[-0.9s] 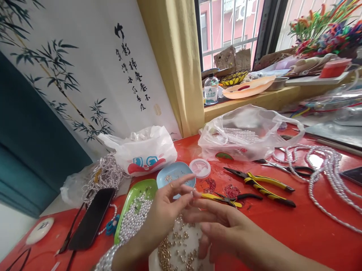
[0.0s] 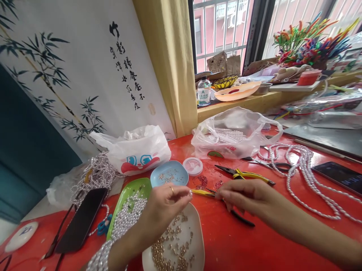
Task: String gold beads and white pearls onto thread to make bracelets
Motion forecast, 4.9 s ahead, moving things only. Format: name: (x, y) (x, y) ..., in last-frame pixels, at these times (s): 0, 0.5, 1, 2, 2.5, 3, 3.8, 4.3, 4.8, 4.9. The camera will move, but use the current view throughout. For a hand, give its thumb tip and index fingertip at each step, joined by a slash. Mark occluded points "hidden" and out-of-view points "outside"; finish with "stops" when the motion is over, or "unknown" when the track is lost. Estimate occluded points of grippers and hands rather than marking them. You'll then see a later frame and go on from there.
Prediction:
yellow and black pliers: (244, 175) (241, 177) (235, 181) (214, 193) (213, 199) (215, 202) (211, 192) (243, 171) (247, 174) (247, 174)
white pearl bracelet strand: (189, 195) (167, 206) (171, 203) (174, 209) (175, 215) (178, 220) (176, 210) (174, 210) (185, 189) (184, 187)
left hand: (191, 195)/(193, 194) (182, 182)/(182, 181) (180, 178)/(178, 178) (186, 189)/(183, 184) (194, 206)/(196, 192) (195, 211)/(201, 198) (190, 188)/(191, 186) (186, 183)/(192, 185) (185, 186)/(193, 186) (185, 186)/(192, 187)
right hand: (220, 188)/(222, 201) (238, 183)/(244, 183) unknown

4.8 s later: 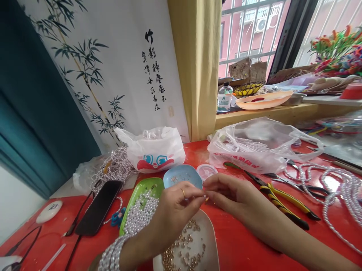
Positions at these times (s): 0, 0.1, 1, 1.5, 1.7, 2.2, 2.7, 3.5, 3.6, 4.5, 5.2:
white pearl bracelet strand: (205, 198) (203, 196) (197, 220) (198, 223) (198, 218) (198, 218) (198, 217) (199, 219) (199, 219) (200, 221) (206, 195)
left hand: (205, 196)/(213, 197) (204, 195)/(211, 197) (205, 193)/(205, 203) (205, 195)/(206, 203) (205, 196)/(206, 202) (205, 198)/(205, 202) (208, 200)/(206, 203) (211, 202)/(208, 207) (211, 203)/(208, 207) (213, 207)/(211, 209) (205, 195)/(204, 197)
right hand: (208, 192)/(203, 193) (207, 192)/(205, 198) (215, 199)/(212, 205) (214, 198)/(212, 205) (213, 197)/(212, 203) (211, 198)/(212, 201) (214, 202)/(213, 204) (217, 205)/(215, 204) (216, 205)/(215, 204) (221, 210)/(220, 211) (220, 192)/(208, 192)

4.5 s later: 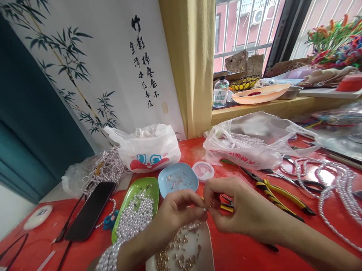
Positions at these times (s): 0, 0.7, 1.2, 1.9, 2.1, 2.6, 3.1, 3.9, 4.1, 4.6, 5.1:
white pearl bracelet strand: (193, 225) (200, 196) (189, 194) (190, 180) (185, 177) (182, 185) (233, 256) (166, 240) (155, 230) (153, 224) (155, 226)
left hand: (207, 210)/(205, 211) (199, 197)/(198, 198) (191, 176)/(199, 185) (181, 165)/(183, 163) (172, 163)/(175, 163) (167, 169)/(165, 187) (191, 203)/(198, 185) (178, 204)/(178, 209) (167, 195)/(168, 201) (162, 191)/(163, 197) (164, 192)/(165, 197)
right hand: (215, 211)/(215, 214) (215, 193)/(202, 193) (216, 177)/(221, 187) (194, 188)/(198, 194) (197, 190)/(201, 195) (204, 192)/(205, 197) (209, 207)/(204, 217) (197, 197)/(196, 200) (197, 219)/(197, 227) (198, 196)/(190, 197) (199, 192)/(194, 195)

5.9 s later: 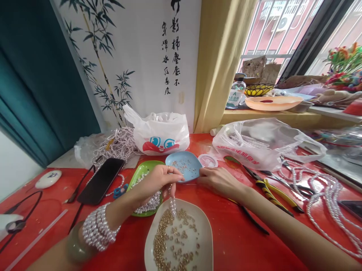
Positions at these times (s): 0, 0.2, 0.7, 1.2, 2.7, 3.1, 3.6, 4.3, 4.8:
white pearl bracelet strand: (173, 205) (173, 205) (170, 200) (172, 205) (172, 209) (172, 207) (176, 202) (186, 196) (185, 195)
left hand: (183, 177)/(183, 180) (184, 176)/(185, 181) (182, 172)/(184, 177) (182, 169)/(182, 175) (180, 172)/(183, 178) (180, 173)/(183, 179) (182, 176)/(182, 183) stops
right hand: (203, 182)/(202, 188) (201, 180)/(201, 187) (195, 168)/(198, 175) (193, 184)/(197, 188) (180, 198)/(186, 208) (178, 195)/(185, 205) (179, 193)/(179, 204) (190, 180)/(191, 189) (188, 180)/(191, 190)

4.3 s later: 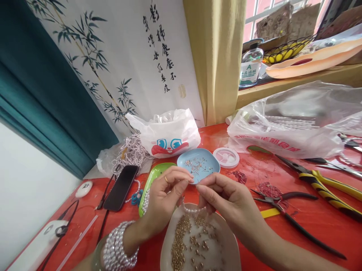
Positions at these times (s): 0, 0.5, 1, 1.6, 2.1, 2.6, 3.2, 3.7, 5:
white pearl bracelet strand: (193, 205) (193, 203) (191, 203) (192, 207) (192, 208) (195, 210) (195, 213) (204, 216) (226, 215)
left hand: (186, 181)/(192, 184) (187, 182)/(193, 183) (189, 182)/(195, 183) (189, 185)/(197, 184) (189, 186)/(199, 179) (190, 185)/(195, 183) (186, 182)/(195, 181) (180, 168)/(186, 171) (199, 140)/(204, 139)
right hand: (196, 186)/(199, 196) (192, 186)/(199, 198) (192, 189)/(198, 199) (192, 189)/(199, 200) (193, 186)/(196, 195) (192, 191)/(191, 195) (194, 180)/(193, 194) (212, 155)/(204, 168) (203, 133)/(205, 146)

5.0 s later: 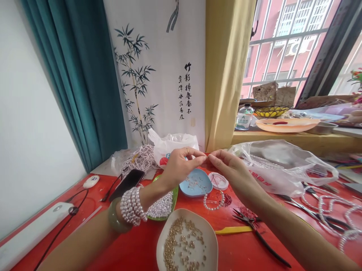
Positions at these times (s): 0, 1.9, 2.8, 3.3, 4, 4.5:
white pearl bracelet strand: (214, 199) (242, 210) (239, 226) (227, 221) (226, 220) (217, 204)
beige tray of gold beads: (187, 244) (190, 244) (199, 214) stops
left hand: (205, 157)/(207, 158) outside (189, 212)/(190, 213) (197, 198)/(200, 202) (199, 190)/(200, 191) (201, 183)/(199, 182)
right hand: (208, 154)/(208, 161) (221, 180)/(228, 191) (210, 196)/(213, 204) (205, 189)/(205, 193) (207, 189)/(207, 194) (209, 191)/(208, 197)

